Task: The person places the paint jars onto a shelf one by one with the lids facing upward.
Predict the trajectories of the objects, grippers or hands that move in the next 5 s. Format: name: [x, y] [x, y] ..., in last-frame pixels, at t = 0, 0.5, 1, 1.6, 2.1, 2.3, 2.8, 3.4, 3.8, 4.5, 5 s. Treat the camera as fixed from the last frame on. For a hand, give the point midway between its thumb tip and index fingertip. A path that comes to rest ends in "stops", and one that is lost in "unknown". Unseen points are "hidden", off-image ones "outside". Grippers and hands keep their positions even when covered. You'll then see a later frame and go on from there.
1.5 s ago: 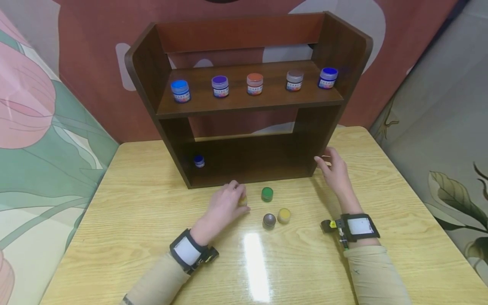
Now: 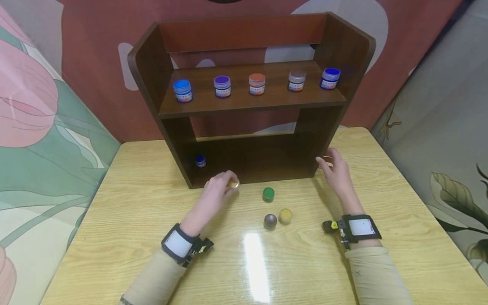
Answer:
small yellow paint jar: [234, 184] [229, 177] [226, 170] [227, 163] [225, 158] stops
left hand: [239, 185] [233, 177] [230, 169] [232, 161] [228, 157] [228, 157] [226, 156] [228, 154] [238, 154] [267, 185] [272, 196]

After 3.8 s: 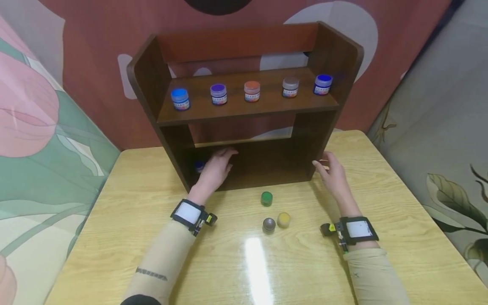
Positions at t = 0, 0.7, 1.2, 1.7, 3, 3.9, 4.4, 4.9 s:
small green paint jar: [267, 199] [267, 199] [267, 200] [264, 200] [259, 199] [260, 195] [260, 189] [256, 180]
left hand: [236, 158] [265, 189] [270, 200] [269, 200] [262, 202] [265, 197] [265, 190] [261, 181]

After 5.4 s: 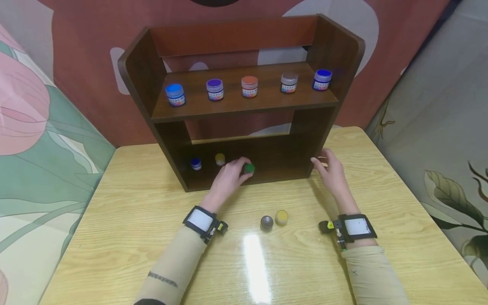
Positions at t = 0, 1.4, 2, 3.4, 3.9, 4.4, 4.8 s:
small green paint jar: [249, 169] [245, 157] stops
left hand: [252, 169] [248, 156] [248, 154] [248, 152] [232, 145] [196, 143] [161, 144]

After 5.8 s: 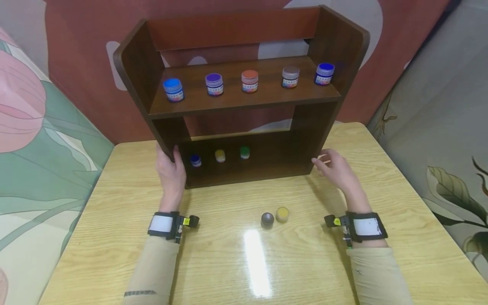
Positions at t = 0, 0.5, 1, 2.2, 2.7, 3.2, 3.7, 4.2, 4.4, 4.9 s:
small yellow paint jar: [282, 214] [282, 214] [282, 214] [283, 197] [283, 194] [283, 191] stops
right hand: [318, 158] [300, 179] [283, 208] [283, 200] [283, 198] [281, 194] [282, 195] [283, 191] stops

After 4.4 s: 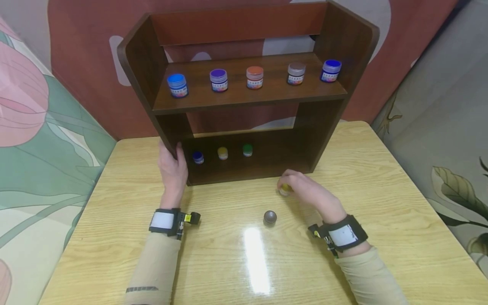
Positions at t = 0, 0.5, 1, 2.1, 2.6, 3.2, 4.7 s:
small yellow paint jar: [285, 189] [286, 187] [285, 189] [287, 180] [285, 176] [283, 173] [277, 150]
right hand: [286, 190] [285, 189] [286, 190] [286, 182] [285, 179] [284, 176] [279, 151]

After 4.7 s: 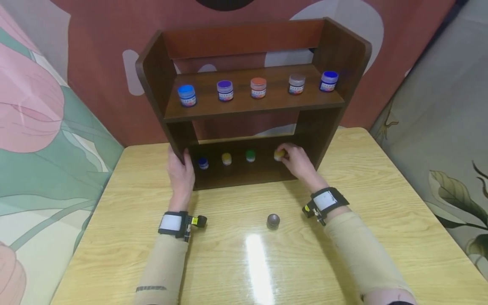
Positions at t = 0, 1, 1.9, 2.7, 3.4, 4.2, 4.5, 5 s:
small brown paint jar: [273, 221] [273, 221] [273, 221] [273, 221] [273, 221] [273, 218] [273, 214] [273, 205]
right hand: [281, 156] [279, 153] [278, 153] [276, 159] [272, 207] [272, 226] [273, 221] [276, 210]

